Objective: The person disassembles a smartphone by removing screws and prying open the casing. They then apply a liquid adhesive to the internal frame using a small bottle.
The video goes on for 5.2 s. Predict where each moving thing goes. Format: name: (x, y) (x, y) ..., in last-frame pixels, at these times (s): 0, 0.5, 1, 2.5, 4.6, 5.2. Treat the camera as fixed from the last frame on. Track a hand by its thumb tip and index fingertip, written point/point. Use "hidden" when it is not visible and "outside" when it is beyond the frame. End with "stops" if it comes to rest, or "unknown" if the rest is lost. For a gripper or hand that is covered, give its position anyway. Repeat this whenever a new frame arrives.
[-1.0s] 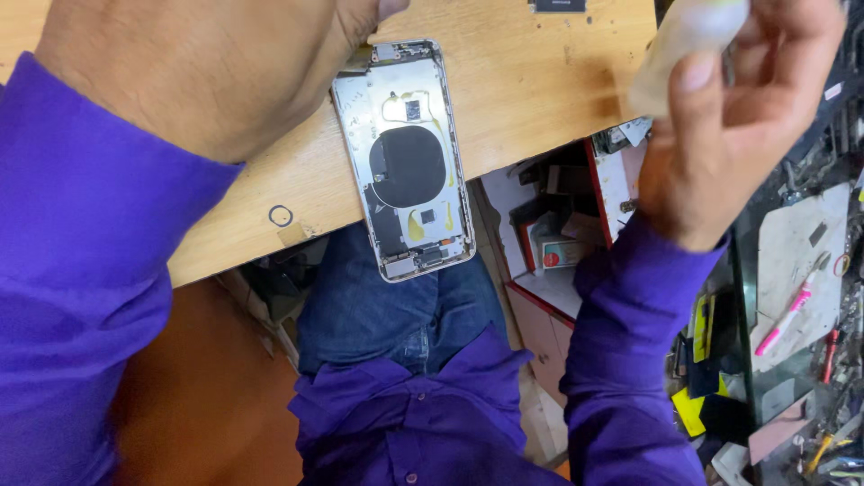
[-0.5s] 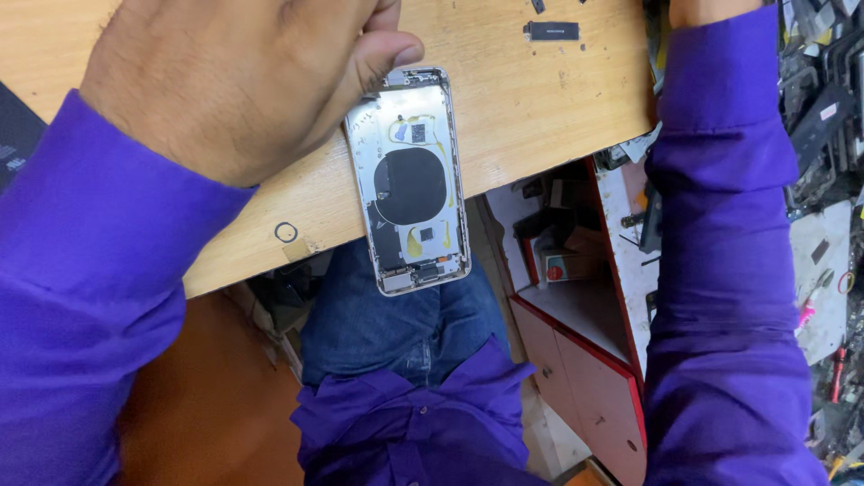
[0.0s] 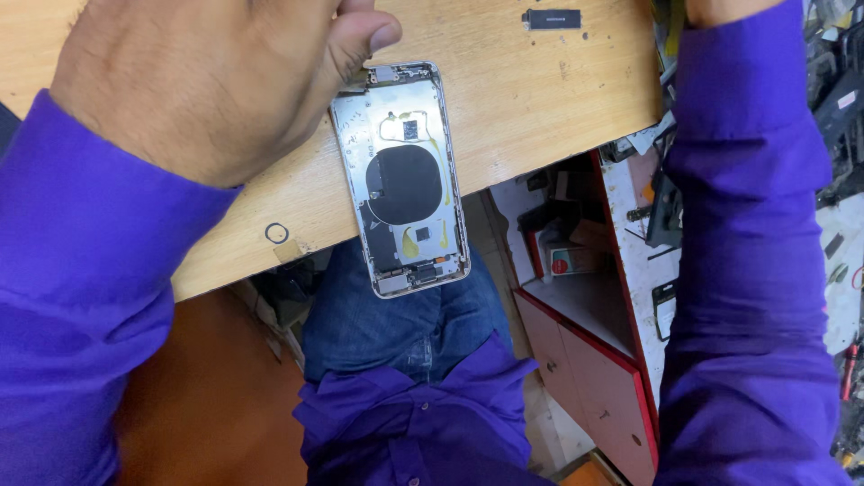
left hand: (340, 62)/(300, 21) (331, 67)/(289, 24) (377, 103)/(323, 62) (350, 137)/(339, 112) (351, 140)/(335, 80) (347, 152)/(348, 105)
right hand: outside (485, 142)/(488, 120) (417, 122)/(428, 114) (428, 117)/(438, 101) outside (477, 71)/(488, 53)

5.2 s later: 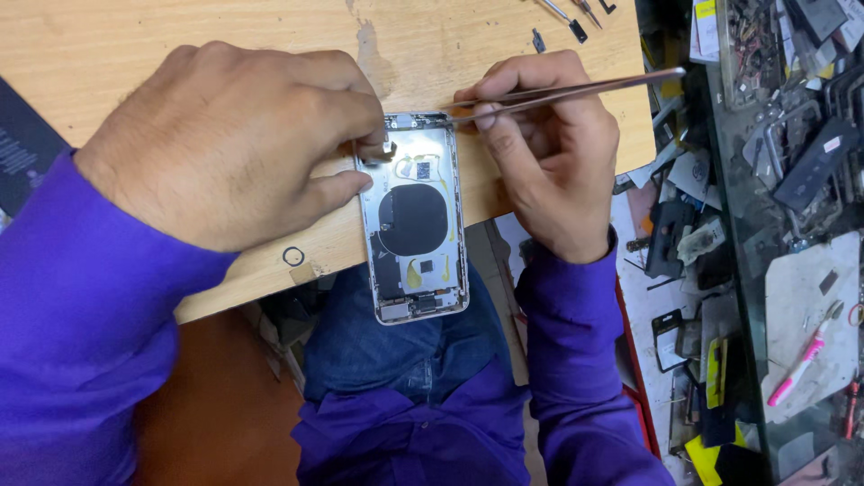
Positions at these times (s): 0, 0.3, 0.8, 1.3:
metal tweezers: (567, 93) (549, 89) (543, 88) (544, 80)
right hand: (484, 109)/(495, 94) (465, 110)/(481, 94) (462, 111)/(478, 97) (460, 110)/(473, 96)

